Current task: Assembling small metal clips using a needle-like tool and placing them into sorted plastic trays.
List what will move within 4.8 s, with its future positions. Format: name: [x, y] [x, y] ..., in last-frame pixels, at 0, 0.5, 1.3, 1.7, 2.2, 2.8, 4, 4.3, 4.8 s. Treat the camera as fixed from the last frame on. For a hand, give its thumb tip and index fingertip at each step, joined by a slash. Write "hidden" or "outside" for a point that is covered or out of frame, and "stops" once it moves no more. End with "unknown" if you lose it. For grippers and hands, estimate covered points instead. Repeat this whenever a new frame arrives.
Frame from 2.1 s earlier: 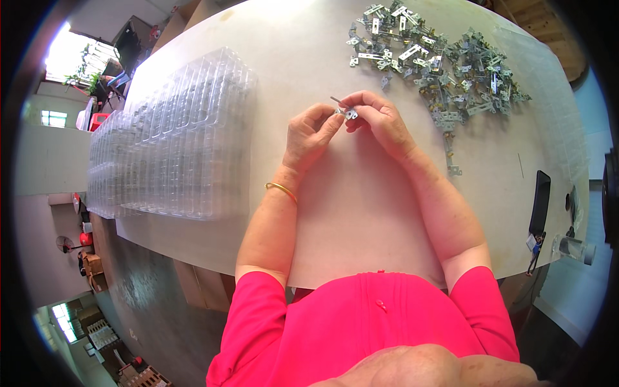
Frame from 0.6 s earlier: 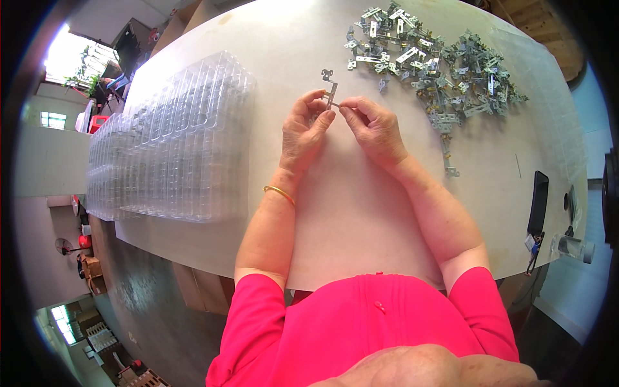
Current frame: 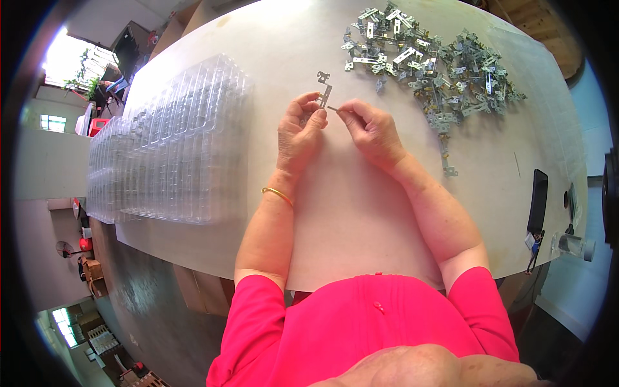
thin metal needle tool: [334, 108] [343, 101] [358, 89] [353, 94] [349, 103] [346, 110] [308, 140] stops
bent metal clip: [325, 92] [344, 98] [331, 88] [196, 82] [141, 110] [151, 115] hidden hidden hidden
bent metal clip: [364, 61] [364, 61] [364, 61] [364, 61] [364, 61] [364, 61] [357, 54] [351, 57] [357, 71]
left hand: [325, 113]/[320, 94] [338, 117]/[340, 105] [328, 105]/[324, 102] [193, 108]/[193, 101] [140, 116]/[140, 118] [151, 118]/[151, 120] [350, 66]/[353, 59] [349, 70]/[350, 63] [348, 82]/[349, 73]
right hand: [342, 117]/[342, 115] [355, 100]/[348, 96] [361, 96]/[356, 93] [356, 101]/[351, 98] [353, 109]/[350, 105] [352, 115]/[347, 112] [319, 139]/[318, 137] stops

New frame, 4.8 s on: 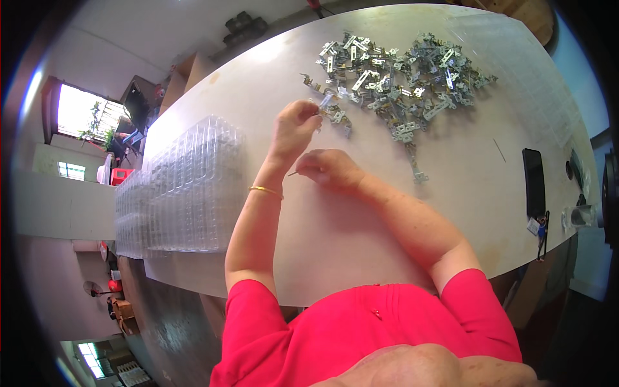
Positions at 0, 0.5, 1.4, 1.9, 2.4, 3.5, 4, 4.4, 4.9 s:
thin metal needle tool: [293, 173] [303, 158] [323, 130] [318, 134] [308, 139] [299, 147] [313, 134] [306, 144] [308, 145]
bent metal clip: [322, 106] [296, 145] [307, 144] [305, 145] [292, 146] [301, 156] [298, 149] [290, 147] [296, 150]
left hand: [317, 118]/[317, 110] [294, 154]/[296, 147] [304, 158]/[301, 152] [308, 154]/[297, 142] [291, 149]/[300, 152] [299, 157]/[301, 160] [295, 152]/[301, 157] [284, 150]/[294, 155] [290, 151]/[297, 155]
right hand: [304, 172]/[301, 170] [316, 140]/[312, 136] [326, 135]/[323, 133] [322, 137]/[320, 138] [315, 145]/[312, 143] [308, 155]/[307, 149] [318, 141]/[319, 141] [314, 150]/[315, 150] [315, 149]/[316, 149]

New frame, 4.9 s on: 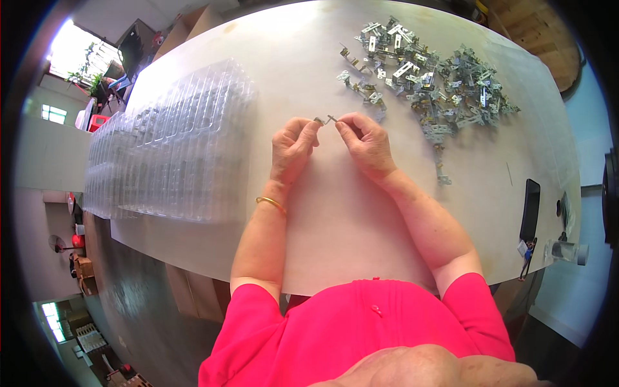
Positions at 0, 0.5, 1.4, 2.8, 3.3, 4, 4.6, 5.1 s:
thin metal needle tool: [333, 119] [336, 116] [331, 123] [334, 121] [336, 122] [347, 114] [336, 121] [335, 123]
bent metal clip: [321, 122] [337, 127] [319, 132] [326, 121] [327, 122] [341, 135] [322, 120] [325, 127]
left hand: [313, 122]/[317, 128] [330, 128]/[330, 134] [313, 117]/[329, 134] [316, 121]/[323, 126] [320, 123]/[325, 127] [335, 134]/[334, 132] [311, 120]/[323, 126] [320, 126]/[326, 131]

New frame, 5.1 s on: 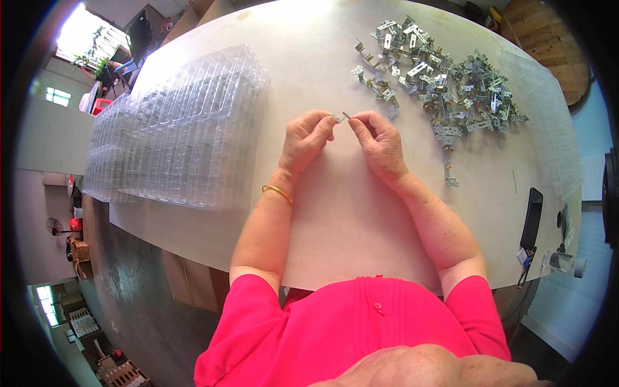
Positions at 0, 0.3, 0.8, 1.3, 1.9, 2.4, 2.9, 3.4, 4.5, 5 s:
thin metal needle tool: [346, 116] [343, 114] [346, 118] [350, 114] [347, 110] [344, 119] [343, 121] [362, 109] [359, 107] [353, 113]
bent metal clip: [337, 119] [347, 124] [346, 134] [346, 121] [338, 102] [343, 103] [340, 101] [356, 115] [339, 104] [170, 106]
left hand: [331, 118]/[336, 123] [339, 125]/[339, 128] [352, 137]/[345, 137] [347, 131]/[345, 123] [337, 123]/[337, 102] [343, 129]/[339, 103] [340, 125]/[336, 100] [350, 132]/[355, 110] [336, 119]/[335, 110] [165, 128]/[164, 119]
right hand: [353, 122]/[353, 124] [359, 121]/[350, 117] [352, 124]/[347, 118] [354, 120]/[349, 116] [359, 118]/[355, 113] [350, 130]/[351, 125] [350, 130]/[351, 128] [366, 114]/[360, 111] [361, 114]/[354, 109] [356, 118]/[350, 116]

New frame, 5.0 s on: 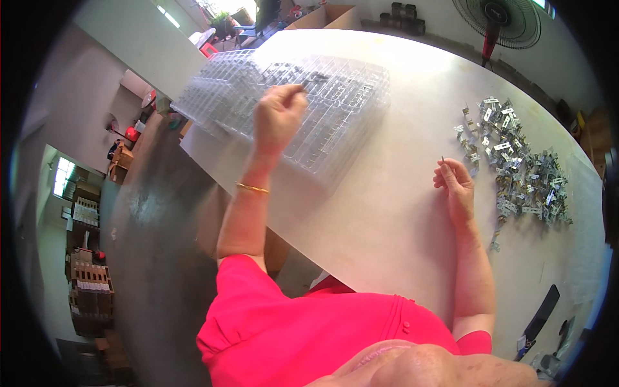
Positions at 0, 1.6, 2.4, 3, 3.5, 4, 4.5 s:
thin metal needle tool: [443, 160] [406, 180] [413, 178] [418, 176] [443, 155] [442, 153] [437, 158]
bent metal clip: [473, 157] [473, 157] [476, 151] [420, 156] [405, 158] [425, 152] [428, 157]
left hand: [300, 95]/[301, 87] [408, 128]/[410, 122] [472, 167]/[460, 164] [405, 155]/[401, 165] [394, 154]/[382, 153] [421, 151]/[420, 150] [424, 155]/[426, 155]
right hand: [444, 165]/[440, 162] [414, 185]/[412, 180] [405, 187]/[402, 183] [423, 180]/[418, 178] [446, 161]/[439, 159] [445, 162]/[440, 161] [440, 166]/[438, 165]

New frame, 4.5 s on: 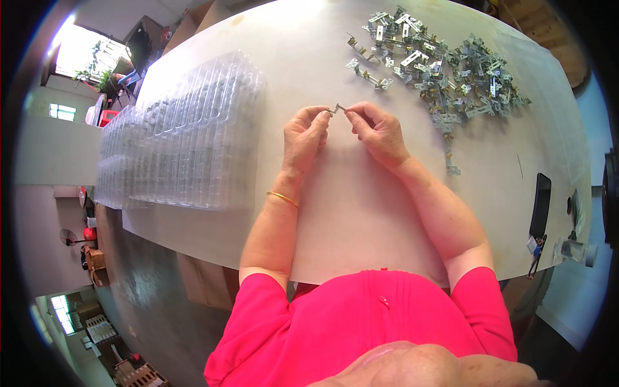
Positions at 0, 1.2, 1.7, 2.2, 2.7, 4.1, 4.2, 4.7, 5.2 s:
thin metal needle tool: [341, 108] [342, 106] [342, 108] [339, 109] [357, 100] [337, 108] [338, 109] [338, 108] [348, 110]
bent metal clip: [332, 112] [327, 110] [331, 111] [344, 120] [349, 125] [326, 106] [329, 107] [333, 113] [338, 122]
left hand: [326, 113]/[329, 111] [321, 111]/[327, 108] [324, 114]/[328, 109] [337, 122]/[333, 116] [342, 127]/[338, 126] [320, 111]/[332, 119] [322, 112]/[333, 120] [330, 115]/[334, 119] [347, 122]/[343, 122]
right hand: [349, 115]/[347, 115] [349, 113]/[348, 113] [349, 116]/[349, 114] [355, 117]/[345, 115] [358, 105]/[354, 108] [345, 115]/[342, 116] [345, 115]/[343, 117] [348, 116]/[348, 110] [351, 115]/[350, 111]

